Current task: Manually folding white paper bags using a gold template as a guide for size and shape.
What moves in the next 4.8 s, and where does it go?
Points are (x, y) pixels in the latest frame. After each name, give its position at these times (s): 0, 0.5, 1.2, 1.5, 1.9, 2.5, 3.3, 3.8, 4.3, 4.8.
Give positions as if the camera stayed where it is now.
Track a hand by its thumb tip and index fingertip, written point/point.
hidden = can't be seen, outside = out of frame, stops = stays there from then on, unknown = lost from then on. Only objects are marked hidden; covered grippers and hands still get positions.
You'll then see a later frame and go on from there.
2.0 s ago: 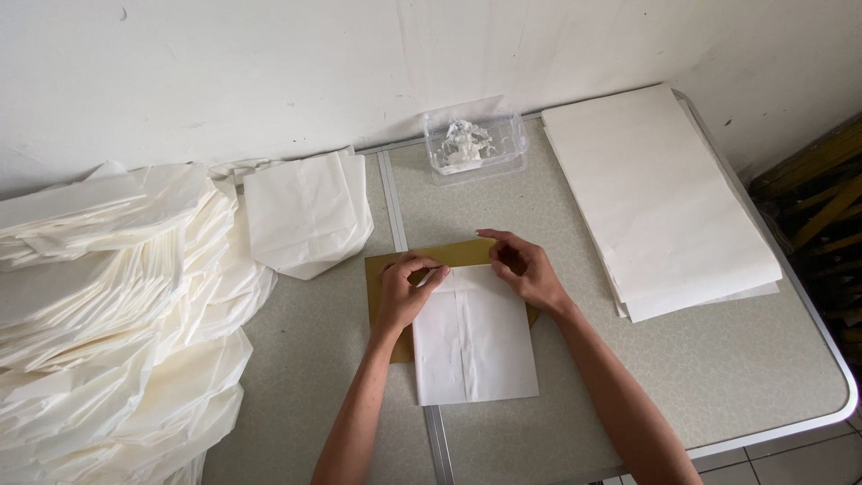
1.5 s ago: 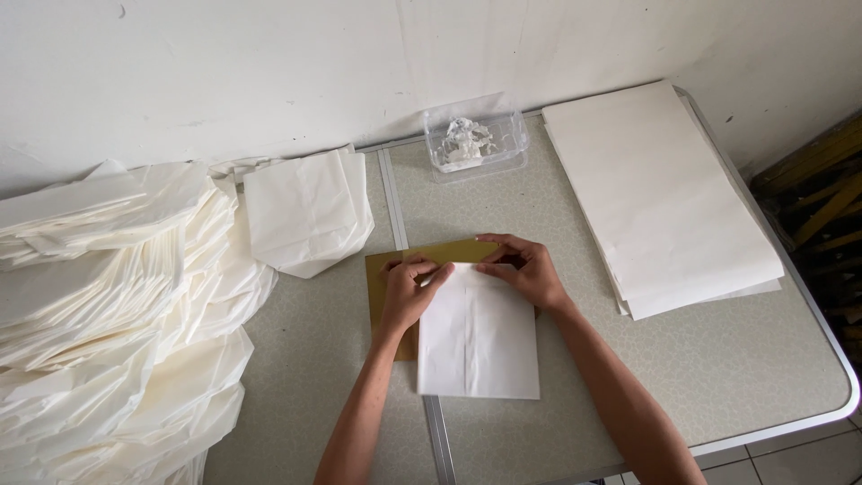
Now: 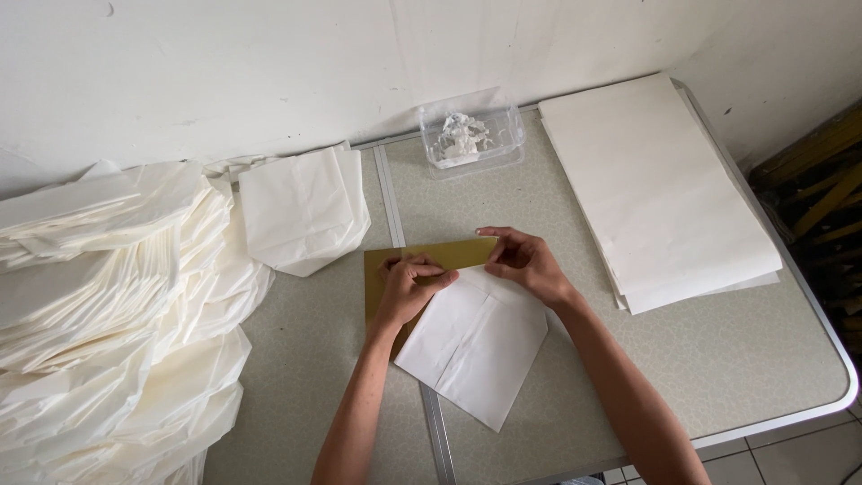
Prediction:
folded white paper bag: (474, 344) (470, 359) (489, 333) (510, 318) (526, 306) (504, 192) (464, 201) (471, 200) (458, 229) (468, 237)
left hand: (461, 274)/(457, 278) (464, 283)/(461, 286) (465, 282)/(459, 286) (462, 292)/(456, 290) (461, 305)/(456, 300) (434, 257)/(454, 255) (454, 263)/(449, 260) (397, 236)/(394, 234) (391, 251)/(408, 265) (424, 258)/(423, 276)
right hand: (486, 270)/(480, 231) (472, 285)/(459, 250) (491, 256)/(485, 226) (514, 241)/(510, 212) (537, 227)/(533, 199) (567, 224)/(587, 199) (483, 271)/(508, 236) (488, 263)/(513, 236) (499, 255)/(532, 189) (519, 236)/(554, 185)

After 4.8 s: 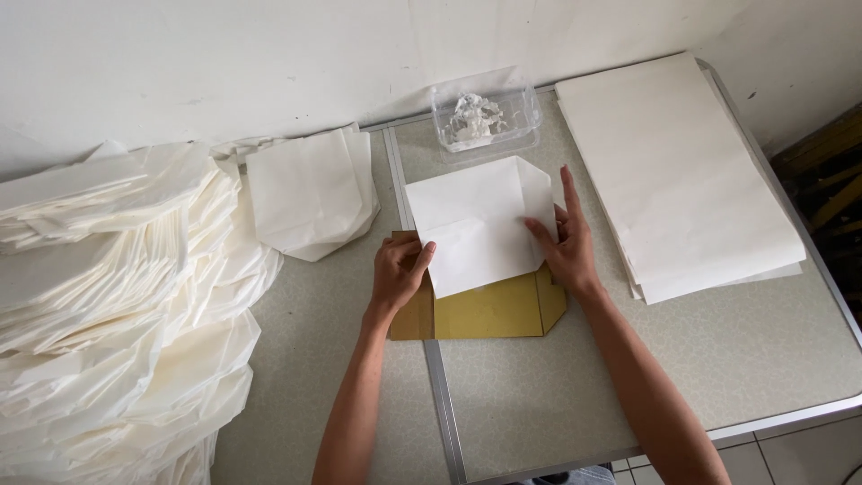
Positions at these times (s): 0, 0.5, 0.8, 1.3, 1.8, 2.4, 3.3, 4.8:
folded white paper bag: (481, 224) (470, 292) (476, 303) (493, 334) (486, 317) (493, 319) (489, 305) (498, 327)
left hand: (435, 245)/(434, 263) (420, 234)/(445, 238) (437, 276)/(420, 298) (482, 280)/(469, 249) (469, 269)/(462, 263) (474, 271)/(459, 274) (454, 257)/(445, 267) (469, 266)/(468, 273)
right hand: (534, 224)/(571, 172) (506, 260)/(504, 207) (498, 264)/(496, 207) (482, 270)/(465, 237) (489, 270)/(487, 217) (482, 272)/(478, 216) (504, 259)/(501, 215) (492, 260)/(486, 230)

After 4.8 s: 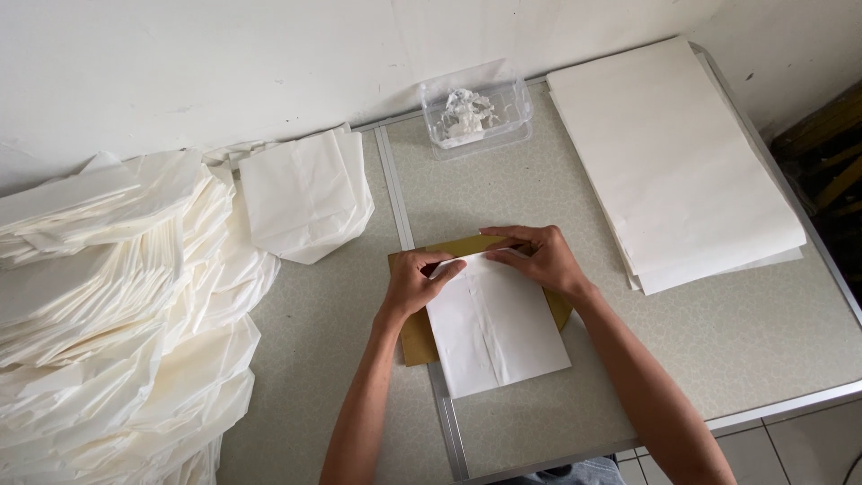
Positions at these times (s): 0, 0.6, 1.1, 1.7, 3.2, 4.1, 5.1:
folded white paper bag: (494, 323) (483, 330) (482, 333) (492, 322) (492, 296) (494, 289) (496, 303)
left hand: (464, 264)/(463, 271) (466, 263)/(466, 261) (469, 263)/(469, 258) (455, 258)/(460, 262) (440, 244)/(444, 237) (440, 240)/(442, 231) (472, 259)/(464, 239)
right hand: (486, 257)/(478, 228) (481, 259)/(474, 230) (480, 262)/(473, 232) (489, 257)/(480, 226) (503, 235)/(502, 200) (517, 225)/(511, 200) (479, 262)/(464, 224)

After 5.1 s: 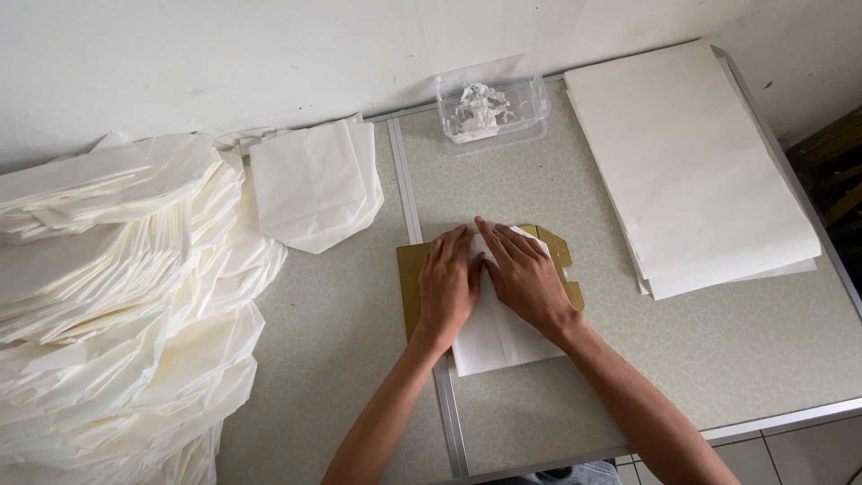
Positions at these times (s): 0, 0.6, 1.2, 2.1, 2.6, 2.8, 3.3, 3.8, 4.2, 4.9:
folded white paper bag: (504, 300) (498, 312) (495, 316) (484, 302) (488, 289) (489, 289) (491, 290) (498, 298) (490, 290) (512, 261)
gold cardboard template: (486, 287) (468, 279) (471, 267) (475, 259) stops
left hand: (480, 255)/(473, 234) (442, 237)/(441, 228) (443, 244)/(446, 230) (460, 241)/(460, 232) (484, 258)/(458, 224) (473, 255)/(460, 223) (456, 260)/(443, 224) (452, 249)/(451, 238) (452, 246)/(444, 237) (447, 249)/(444, 247)
right hand: (488, 258)/(475, 219) (476, 273)/(458, 244) (480, 265)/(475, 218) (476, 260)/(464, 226) (484, 248)/(473, 211) (478, 256)/(459, 221) (495, 250)/(506, 197) (490, 252)/(481, 216) (507, 242)/(514, 197) (541, 217)/(552, 188)

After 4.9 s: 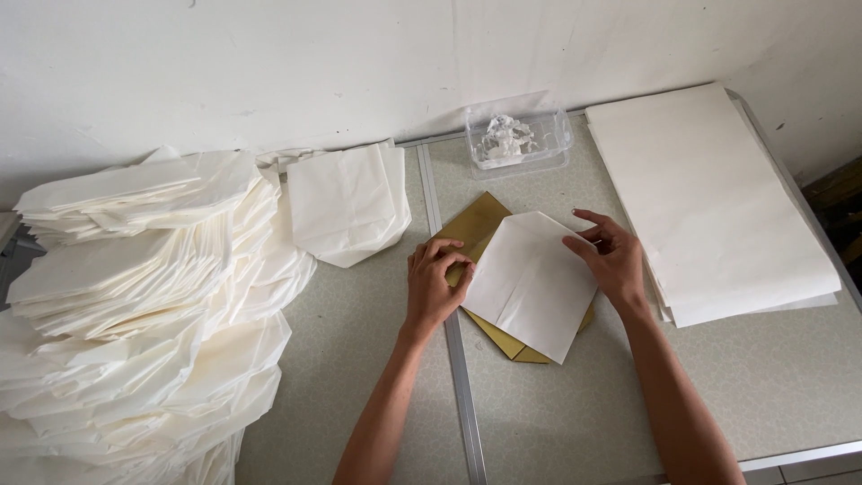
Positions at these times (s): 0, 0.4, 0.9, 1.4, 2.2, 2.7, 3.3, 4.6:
folded white paper bag: (533, 284) (532, 286) (547, 239) (351, 205) (343, 199) stops
gold cardboard template: (509, 276) (509, 276) (509, 276) (509, 276) (509, 276) (509, 276) (524, 268) (450, 229)
flat white paper sheet: (706, 202) (706, 202) (706, 202) (706, 202) (706, 202) (706, 202) (709, 240) (510, 306)
left hand: (472, 269)/(469, 267) (472, 266)/(468, 266) (458, 266)/(465, 253) (459, 263)/(468, 258) (456, 270)/(463, 263) (539, 331)/(533, 284) (554, 326)/(560, 302) (413, 271)/(429, 258)
right hand: (564, 241)/(575, 214) (561, 245)/(568, 215) (601, 213)/(623, 183) (390, 220)/(344, 222) (361, 237)/(343, 207) (614, 229)/(641, 187) (648, 249)/(646, 195) (498, 387)/(468, 363)

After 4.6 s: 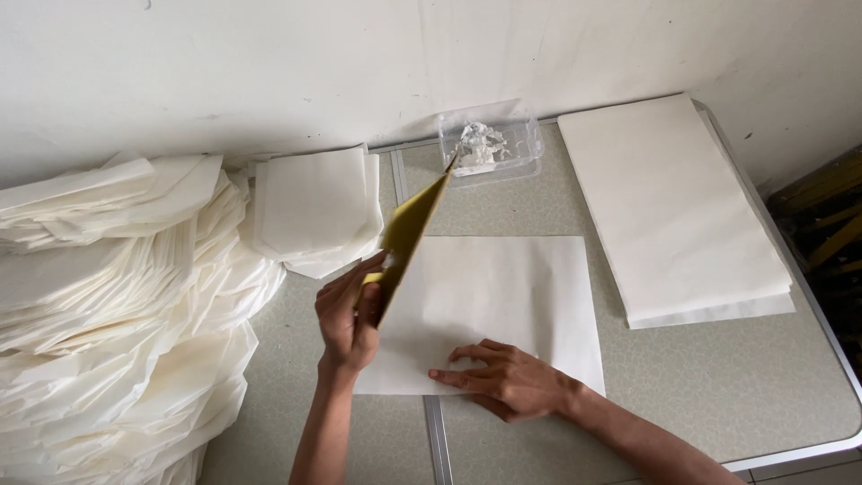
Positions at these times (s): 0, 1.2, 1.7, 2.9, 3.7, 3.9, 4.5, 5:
gold cardboard template: (408, 242) (498, 282) (480, 278) (476, 274) stops
flat white paper sheet: (478, 315) (490, 332) (483, 310) stops
left hand: (371, 284)/(390, 270) (442, 294)/(439, 267) (423, 262)/(421, 255) (433, 271)/(418, 258) stops
right hand: (464, 397)/(433, 374) (539, 262)/(565, 218) (523, 263)/(538, 219) (522, 262)/(529, 229) (528, 260)/(541, 219) (530, 258)/(541, 215) (527, 260)/(552, 212) (523, 260)/(542, 215)

